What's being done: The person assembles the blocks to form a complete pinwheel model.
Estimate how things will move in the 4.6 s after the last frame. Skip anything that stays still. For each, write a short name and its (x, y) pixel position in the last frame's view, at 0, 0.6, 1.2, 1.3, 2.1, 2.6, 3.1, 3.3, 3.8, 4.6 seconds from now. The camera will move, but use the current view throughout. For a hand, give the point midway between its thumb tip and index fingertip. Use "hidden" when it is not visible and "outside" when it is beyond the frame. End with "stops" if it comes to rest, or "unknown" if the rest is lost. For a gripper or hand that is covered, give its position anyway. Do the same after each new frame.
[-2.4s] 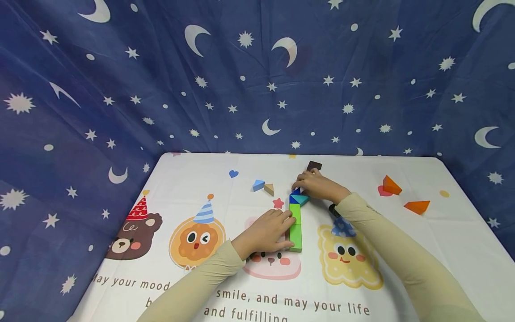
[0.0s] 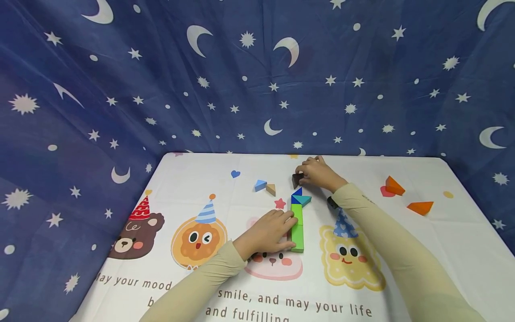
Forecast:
dark brown block: (297, 180) (297, 185) (297, 183) (297, 180) (291, 185) (291, 188) (290, 189) (290, 189) (288, 189) (293, 185)
right hand: (297, 179) (301, 184) (301, 180) (301, 175) (290, 182) (292, 185) (293, 188) (292, 189) (292, 189) (297, 183)

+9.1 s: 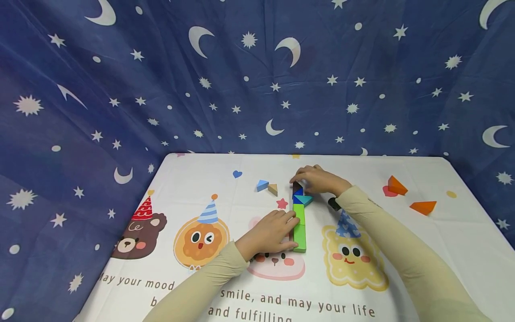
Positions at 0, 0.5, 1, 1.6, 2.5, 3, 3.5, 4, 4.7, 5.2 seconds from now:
orange triangular block: (424, 207) (424, 207) (424, 207) (422, 206) (420, 204) (418, 202) (403, 189) (388, 182) (347, 177) (310, 172)
orange triangular block: (397, 185) (397, 185) (397, 185) (397, 185) (397, 185) (397, 185) (389, 181) (375, 174) (336, 174) (301, 169)
right hand: (297, 188) (305, 183) (330, 182) (395, 190) (417, 204) (422, 206) (406, 192) (390, 181) (350, 178) (313, 170)

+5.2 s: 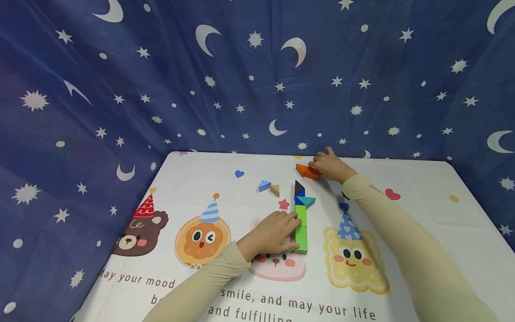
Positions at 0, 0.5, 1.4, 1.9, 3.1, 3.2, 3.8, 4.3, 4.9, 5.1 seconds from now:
orange triangular block: (313, 173) (297, 171) stops
orange triangular block: (303, 170) (289, 169) stops
tan wooden triangular block: (275, 190) (275, 190) (275, 190) (275, 190) (278, 192) (281, 191) (291, 191) stops
light blue triangular block: (264, 185) (264, 185) (264, 185) hidden (252, 174) stops
left hand: (299, 234) (299, 234) (299, 231) (270, 188) (276, 190) (280, 192) (288, 191) stops
right hand: (315, 171) (300, 169) (311, 198) (299, 227) (298, 233) stops

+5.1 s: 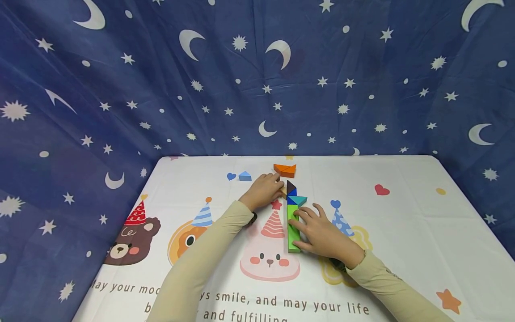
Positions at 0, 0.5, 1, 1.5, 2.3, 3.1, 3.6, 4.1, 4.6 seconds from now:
orange triangular block: (279, 168) (279, 168) (281, 168) (275, 171) (258, 194) (268, 204) (266, 204) (266, 209) (272, 205)
left hand: (281, 191) (275, 180) (282, 168) (273, 172) (258, 196) (268, 204) (267, 203) (264, 206) (272, 206)

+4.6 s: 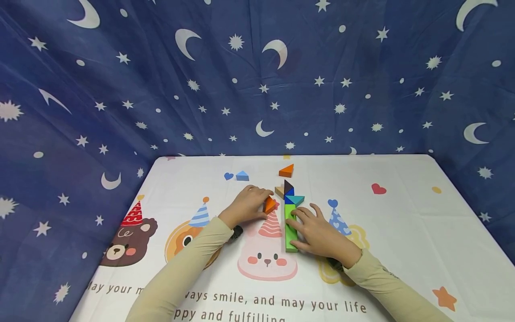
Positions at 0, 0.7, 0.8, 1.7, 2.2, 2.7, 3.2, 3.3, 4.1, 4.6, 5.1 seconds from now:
orange triangular block: (270, 205) (276, 198) (276, 198) (279, 196) (279, 196) (278, 196) (278, 195) (278, 195) (275, 199) (270, 194) (277, 191)
left hand: (269, 206) (272, 204) (273, 204) (274, 198) (276, 198) (276, 197) (274, 197) (273, 200) (265, 205) (260, 199) (269, 202)

